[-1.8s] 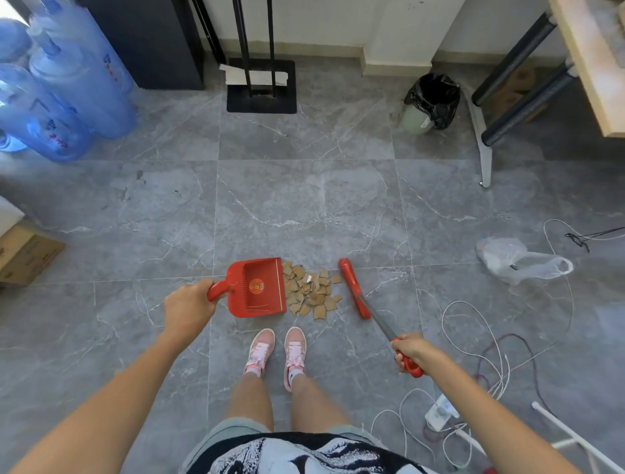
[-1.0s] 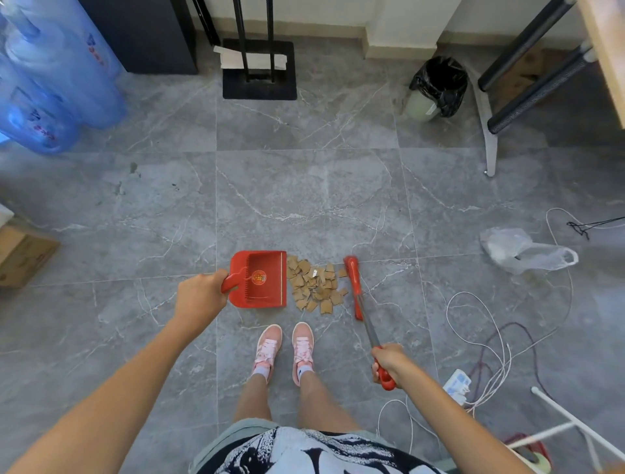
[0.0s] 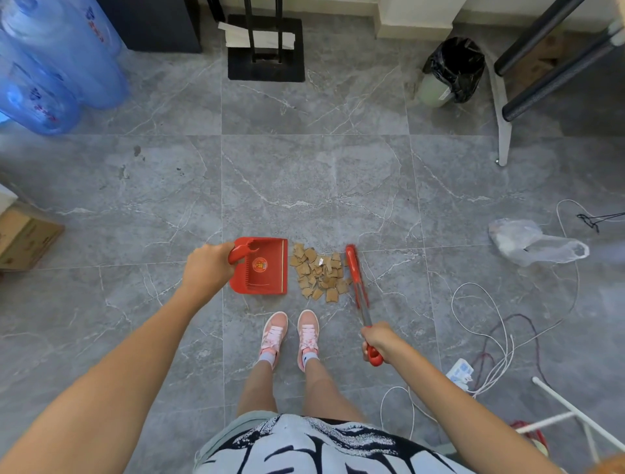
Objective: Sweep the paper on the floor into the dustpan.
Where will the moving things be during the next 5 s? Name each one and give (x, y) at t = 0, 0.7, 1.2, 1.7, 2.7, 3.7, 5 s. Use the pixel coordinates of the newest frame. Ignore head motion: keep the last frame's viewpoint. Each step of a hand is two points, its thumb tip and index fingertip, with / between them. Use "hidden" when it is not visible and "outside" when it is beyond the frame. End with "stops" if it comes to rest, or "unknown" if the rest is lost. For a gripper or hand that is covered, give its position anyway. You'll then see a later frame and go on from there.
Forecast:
red long-handled dustpan: (259, 265) (256, 268) (252, 271) (244, 285) (222, 295) (242, 332) (241, 347)
red broom with metal handle: (360, 296) (313, 278) (280, 282) (313, 290) (292, 242) (360, 328) (330, 368)
pile of brown paper scraps: (318, 274) (297, 272) (268, 274) (260, 275) (240, 281) (247, 302) (260, 308)
left hand: (236, 256)/(222, 263) (248, 274)/(234, 278) (238, 280)/(228, 286) (228, 290)/(215, 294) (161, 309)/(149, 323) (190, 344)/(172, 362) (195, 352)/(190, 362)
right hand: (368, 336)/(365, 340) (318, 318)/(314, 325) (295, 327)/(290, 331) (357, 334)/(361, 333) (334, 273)/(332, 269) (429, 388)/(426, 393) (335, 409)/(332, 414)

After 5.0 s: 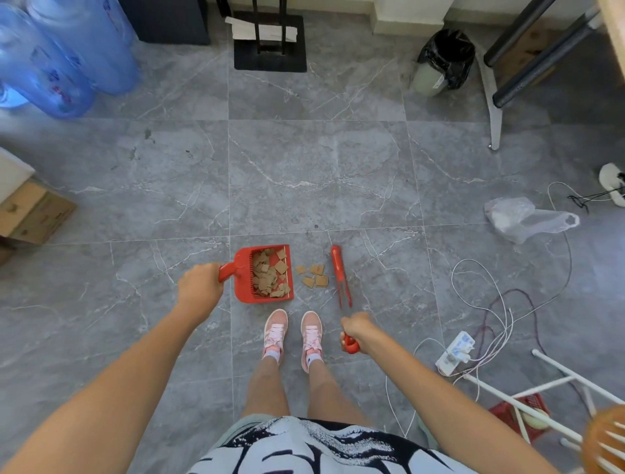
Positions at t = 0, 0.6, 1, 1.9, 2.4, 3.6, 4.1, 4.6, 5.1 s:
red long-handled dustpan: (261, 274) (256, 275) (252, 279) (259, 278) (257, 272) (271, 262) (279, 213) (300, 179) (341, 117)
red broom with metal handle: (344, 291) (281, 282) (278, 291) (356, 285) (288, 284) (342, 273) (368, 230) (366, 195) (396, 142)
pile of brown paper scraps: (270, 273) (263, 277) (253, 280) (259, 278) (258, 272) (271, 266) (277, 221) (296, 185) (334, 122)
left hand: (219, 275)/(215, 284) (215, 283)/(208, 284) (214, 295)/(203, 295) (245, 275)/(226, 286) (235, 279)/(219, 290) (225, 256)/(208, 282) (231, 176)/(209, 201) (260, 130)/(244, 158) (308, 66)/(290, 86)
right hand: (349, 328)/(347, 330) (287, 321)/(286, 327) (317, 335)/(314, 332) (379, 318)/(378, 317) (304, 329)/(300, 329) (367, 325)/(372, 321) (404, 277)/(405, 275) (409, 253)/(405, 248) (436, 192)/(438, 184)

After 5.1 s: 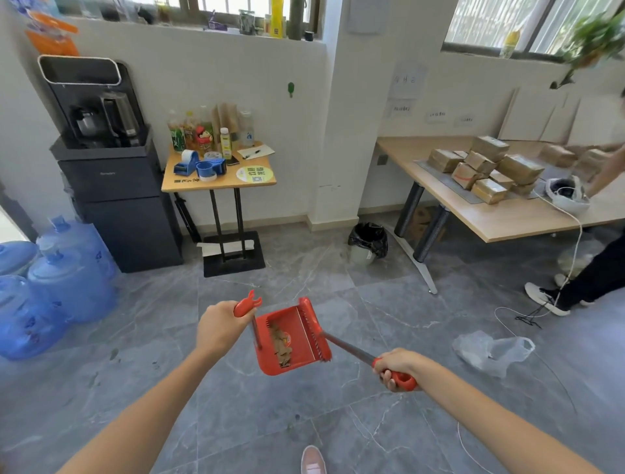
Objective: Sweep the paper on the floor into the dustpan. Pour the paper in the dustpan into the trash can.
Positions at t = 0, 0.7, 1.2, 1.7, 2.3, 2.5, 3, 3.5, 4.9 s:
red long-handled dustpan: (285, 339) (327, 264) (322, 235) (328, 209) (347, 194) (346, 190) (340, 174) (349, 151) (380, 161)
red broom with metal handle: (335, 340) (362, 268) (355, 243) (361, 215) (373, 203) (373, 197) (366, 180) (378, 160) (406, 168)
pile of brown paper scraps: (280, 344) (311, 289) (312, 268) (319, 245) (334, 231) (333, 227) (328, 210) (336, 184) (373, 189)
left hand: (255, 309)/(243, 328) (296, 240)/(291, 250) (299, 209)/(289, 217) (310, 187)/(300, 192) (328, 176)/(321, 179) (327, 171)/(320, 176) (324, 152)/(318, 157) (333, 130)/(327, 134) (363, 183)/(362, 175)
right hand: (379, 376)/(378, 370) (397, 292)/(397, 288) (385, 257)/(386, 251) (387, 227)/(390, 222) (394, 210)/(397, 206) (393, 203)/(395, 199) (386, 185)/(388, 182) (400, 165)/(402, 163) (419, 180)/(421, 177)

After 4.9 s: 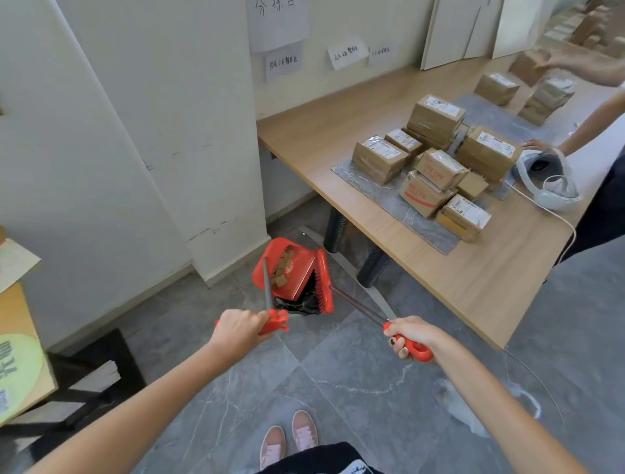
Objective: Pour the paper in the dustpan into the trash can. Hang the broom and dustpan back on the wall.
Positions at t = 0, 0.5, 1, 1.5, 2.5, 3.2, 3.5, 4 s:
red long-handled dustpan: (282, 270) (285, 271) (283, 269) (279, 265) (225, 259) (176, 315) (138, 303) (131, 288)
red broom with metal handle: (347, 297) (350, 307) (343, 312) (333, 307) (312, 274) (221, 284) (181, 284) (159, 278)
pile of brown paper scraps: (282, 268) (295, 280) (294, 286) (294, 293) stops
left hand: (262, 351)/(253, 334) (292, 386)/(261, 393) (285, 388)/(256, 380) (286, 381)/(257, 369) (209, 269)/(187, 303) (131, 285)/(109, 323) (112, 284)/(95, 315) (134, 289)/(121, 308)
right hand: (387, 335)/(389, 332) (392, 355)/(392, 347) (364, 356)/(369, 352) (358, 346)/(365, 344) (355, 314)/(357, 311) (268, 286)/(269, 284) (220, 286)/(218, 281) (184, 289)/(183, 287)

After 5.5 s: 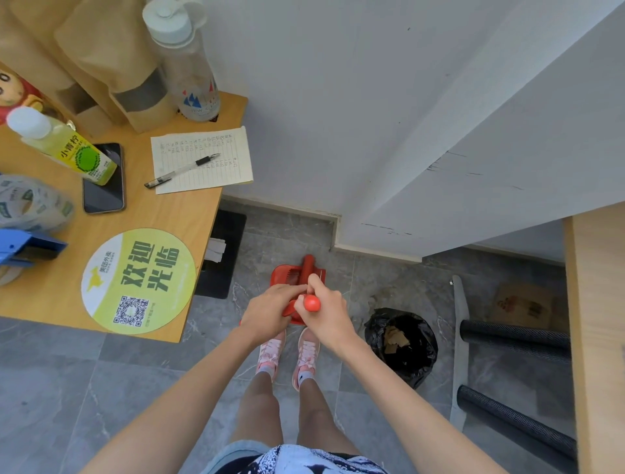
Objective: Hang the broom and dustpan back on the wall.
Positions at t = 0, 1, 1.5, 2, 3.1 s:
red long-handled dustpan: (289, 286) (293, 288) (315, 330) (325, 279) (294, 157)
red broom with metal handle: (309, 283) (307, 282) (334, 264) (352, 204) (322, 112)
left hand: (295, 311)/(310, 288) (287, 301)/(285, 305) (328, 206)/(312, 214) (340, 131)/(333, 127) (324, 86)/(318, 95)
right hand: (302, 301)/(309, 299) (292, 302)/(301, 296) (341, 187)/(336, 169) (375, 90)/(365, 75) (349, 61)/(341, 61)

